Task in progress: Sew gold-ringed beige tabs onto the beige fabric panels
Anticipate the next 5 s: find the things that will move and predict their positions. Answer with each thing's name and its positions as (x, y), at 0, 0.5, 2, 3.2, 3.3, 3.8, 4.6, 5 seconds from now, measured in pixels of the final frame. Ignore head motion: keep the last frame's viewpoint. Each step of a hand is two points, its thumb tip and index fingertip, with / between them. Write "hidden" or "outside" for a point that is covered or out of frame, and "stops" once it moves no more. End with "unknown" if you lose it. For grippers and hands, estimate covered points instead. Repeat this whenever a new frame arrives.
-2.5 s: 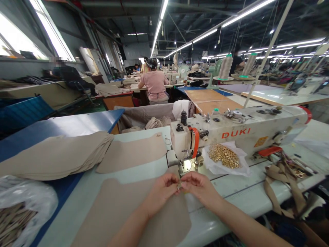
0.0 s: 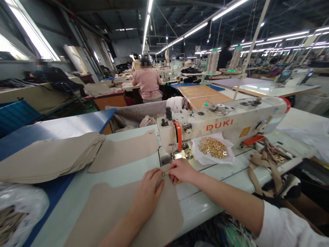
beige fabric panel: (125, 216) (125, 216) (126, 214) (127, 212) (126, 212) (127, 215) (137, 198) (139, 193)
small beige fabric tab: (167, 169) (168, 168) (170, 167) (170, 166) (170, 166) (169, 167) (174, 160) (174, 159)
left hand: (163, 180)/(165, 174) (168, 174)/(170, 180) (170, 173)/(172, 177) (171, 172)/(174, 176) (170, 172)/(173, 175) (171, 173)/(173, 176) (175, 163)/(178, 165) (173, 160)/(176, 161)
right hand: (170, 175)/(171, 178) (172, 173)/(171, 177) (174, 192)/(174, 193) (174, 192)/(175, 193) (175, 192)/(175, 194) (174, 183)/(172, 181) (178, 172)/(177, 170) (179, 167)/(176, 167)

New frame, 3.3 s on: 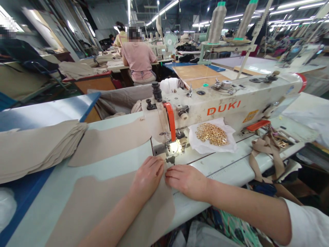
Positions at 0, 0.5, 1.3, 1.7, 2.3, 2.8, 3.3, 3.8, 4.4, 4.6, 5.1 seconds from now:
beige fabric panel: (112, 211) (113, 214) (125, 194) (127, 187) (125, 192) (124, 192) (124, 190) (124, 190) (125, 190) (125, 190) (108, 228)
small beige fabric tab: (162, 157) (162, 158) (168, 150) (168, 149) (168, 149) (168, 151) (168, 150) (168, 149) (168, 149) (168, 148) (159, 161)
left hand: (163, 164)/(167, 167) (164, 165)/(167, 167) (169, 153)/(172, 155) (167, 150)/(170, 151) (167, 151)/(171, 151) (166, 158)/(170, 151) (167, 156)/(170, 150) (166, 155)/(170, 150) (167, 155)/(170, 149) (167, 153)/(170, 148) (155, 187)/(158, 168)
right hand: (168, 185)/(169, 185) (168, 175)/(165, 172) (172, 162)/(172, 161) (173, 157)/(171, 157) (173, 159)/(170, 158) (173, 165)/(172, 163) (173, 162)/(172, 162) (173, 162)/(172, 161) (173, 161)/(171, 161) (173, 161)/(171, 159) (168, 184)/(165, 183)

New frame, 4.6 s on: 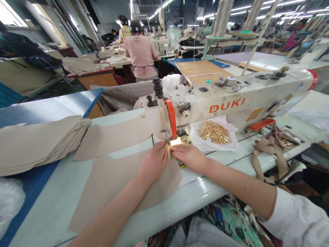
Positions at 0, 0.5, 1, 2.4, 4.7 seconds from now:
beige fabric panel: (126, 185) (111, 218) (49, 167) (101, 138) (101, 138)
small beige fabric tab: (169, 146) (158, 160) hidden (142, 114) (142, 114)
left hand: (168, 151)/(170, 145) (155, 184)/(159, 165) (20, 208)/(30, 172) unknown
right hand: (173, 158)/(171, 157) (168, 181)/(165, 180) (168, 181)/(161, 175) (170, 179)/(165, 177) (162, 181)/(162, 180)

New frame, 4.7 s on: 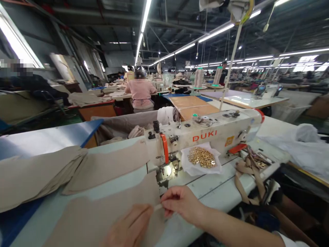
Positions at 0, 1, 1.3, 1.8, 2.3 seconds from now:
small beige fabric tab: (157, 207) (154, 187) (155, 186) (157, 192) (155, 189)
small gold ring: hidden hidden (190, 156) (166, 186) (158, 187)
left hand: (147, 223)/(156, 213) (153, 189)/(155, 190) (153, 189)/(155, 189) (155, 195)/(159, 197) (153, 192)/(155, 196)
right hand: (158, 205)/(157, 206) (187, 158)/(188, 157) (192, 158)/(191, 161) (169, 188)/(165, 188) (161, 189)/(158, 187)

